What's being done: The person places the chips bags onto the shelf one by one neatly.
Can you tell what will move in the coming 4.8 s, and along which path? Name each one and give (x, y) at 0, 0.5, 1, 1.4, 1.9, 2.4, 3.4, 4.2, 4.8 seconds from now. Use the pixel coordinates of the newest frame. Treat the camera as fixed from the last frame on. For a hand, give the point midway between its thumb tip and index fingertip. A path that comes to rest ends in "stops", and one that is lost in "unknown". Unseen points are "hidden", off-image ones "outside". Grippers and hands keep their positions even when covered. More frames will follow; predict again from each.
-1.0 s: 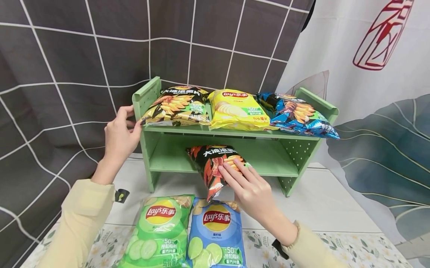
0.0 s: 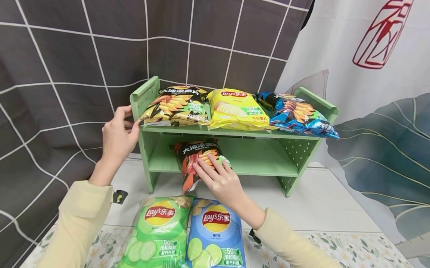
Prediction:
black and red chips bag: (200, 161) (193, 160) (191, 158) (189, 156) (185, 154) (181, 152) stops
right hand: (202, 170) (196, 170) (191, 168) (194, 169) (192, 168) (193, 163) (198, 197) (198, 248) (202, 245)

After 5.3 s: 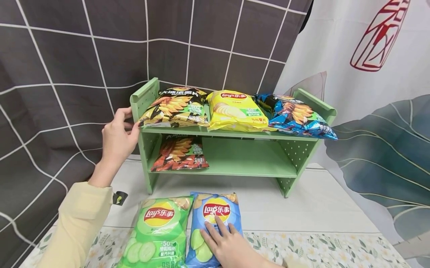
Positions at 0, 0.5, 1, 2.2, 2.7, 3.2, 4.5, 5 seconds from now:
light blue lime Lay's bag: (215, 230) (216, 229) (219, 223) (233, 209) (241, 185) (235, 173) (234, 157) (229, 155)
right hand: (205, 253) (207, 245) (216, 227) (238, 219) (247, 198) (238, 182) (238, 167) (231, 162)

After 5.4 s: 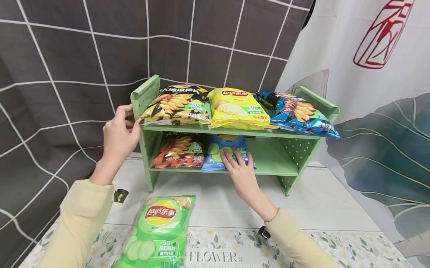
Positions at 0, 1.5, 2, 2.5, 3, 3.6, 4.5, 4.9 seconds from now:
right hand: (230, 161) (214, 169) (195, 194) (171, 230) (164, 259) (166, 256) (153, 266) (153, 265)

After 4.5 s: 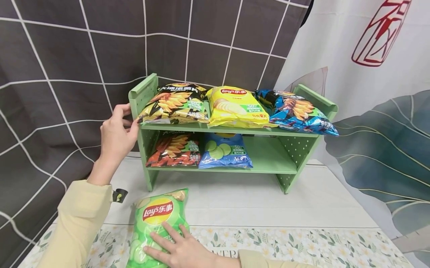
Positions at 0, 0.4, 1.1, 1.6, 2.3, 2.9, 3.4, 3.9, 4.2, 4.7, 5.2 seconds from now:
green cucumber Lay's bag: (160, 231) (160, 229) (162, 229) (168, 229) (182, 224) (189, 213) (211, 186) (239, 172) (253, 162) (268, 154) (272, 153)
right hand: (153, 266) (153, 264) (154, 259) (160, 258) (178, 256) (190, 241) (221, 199) (252, 183) (267, 172) (280, 161) (282, 162)

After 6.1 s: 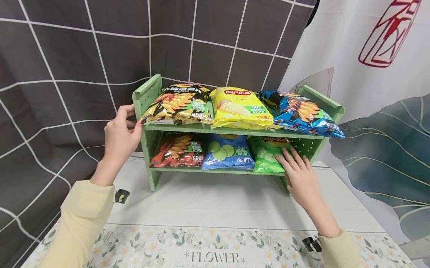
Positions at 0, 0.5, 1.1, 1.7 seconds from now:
right hand: (286, 164) (280, 167) (282, 165) (278, 171)

